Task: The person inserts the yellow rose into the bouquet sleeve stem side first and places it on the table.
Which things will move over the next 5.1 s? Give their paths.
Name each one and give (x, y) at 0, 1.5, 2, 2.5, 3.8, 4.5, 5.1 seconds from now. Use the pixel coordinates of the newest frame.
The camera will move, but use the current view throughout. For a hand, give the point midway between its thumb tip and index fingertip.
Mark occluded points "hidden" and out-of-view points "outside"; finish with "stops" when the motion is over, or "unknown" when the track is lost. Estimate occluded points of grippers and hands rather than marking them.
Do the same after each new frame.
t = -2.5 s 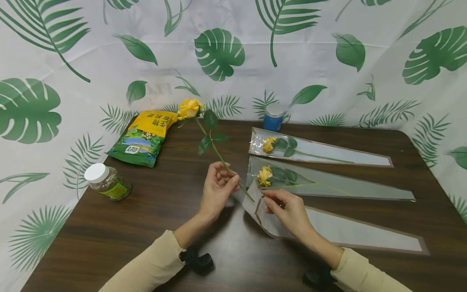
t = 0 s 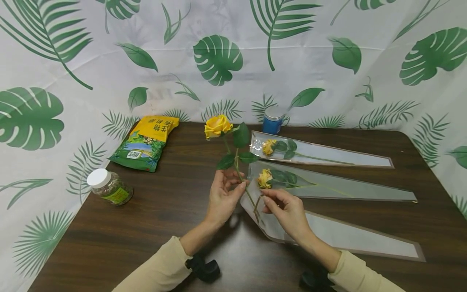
yellow rose with leafy stem: (233, 160) (238, 171) (243, 190) (248, 194) (255, 198) (265, 209) (260, 214)
clear bouquet sleeve with pinkish-brown border: (329, 232) (329, 230) (327, 220) (328, 221) (329, 226) stops
left hand: (244, 177) (234, 169) (241, 187) (246, 193) (233, 184) (245, 194) (254, 212)
right hand: (264, 196) (267, 192) (267, 191) (266, 191) (263, 191) (260, 192) (253, 199)

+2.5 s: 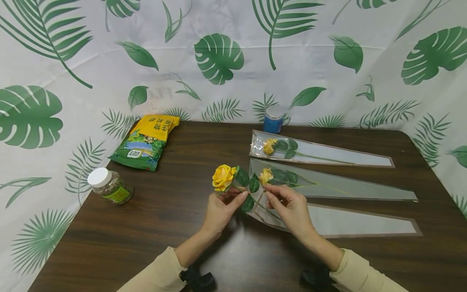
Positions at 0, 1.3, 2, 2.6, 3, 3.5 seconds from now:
yellow rose with leafy stem: (249, 193) (256, 197) (266, 209) (261, 214) (278, 215) (286, 221)
clear bouquet sleeve with pinkish-brown border: (330, 221) (330, 226) stops
left hand: (248, 193) (234, 184) (246, 193) (255, 212) (254, 213) (254, 225)
right hand: (267, 191) (264, 190) (262, 192) (255, 199) (281, 204) (321, 225)

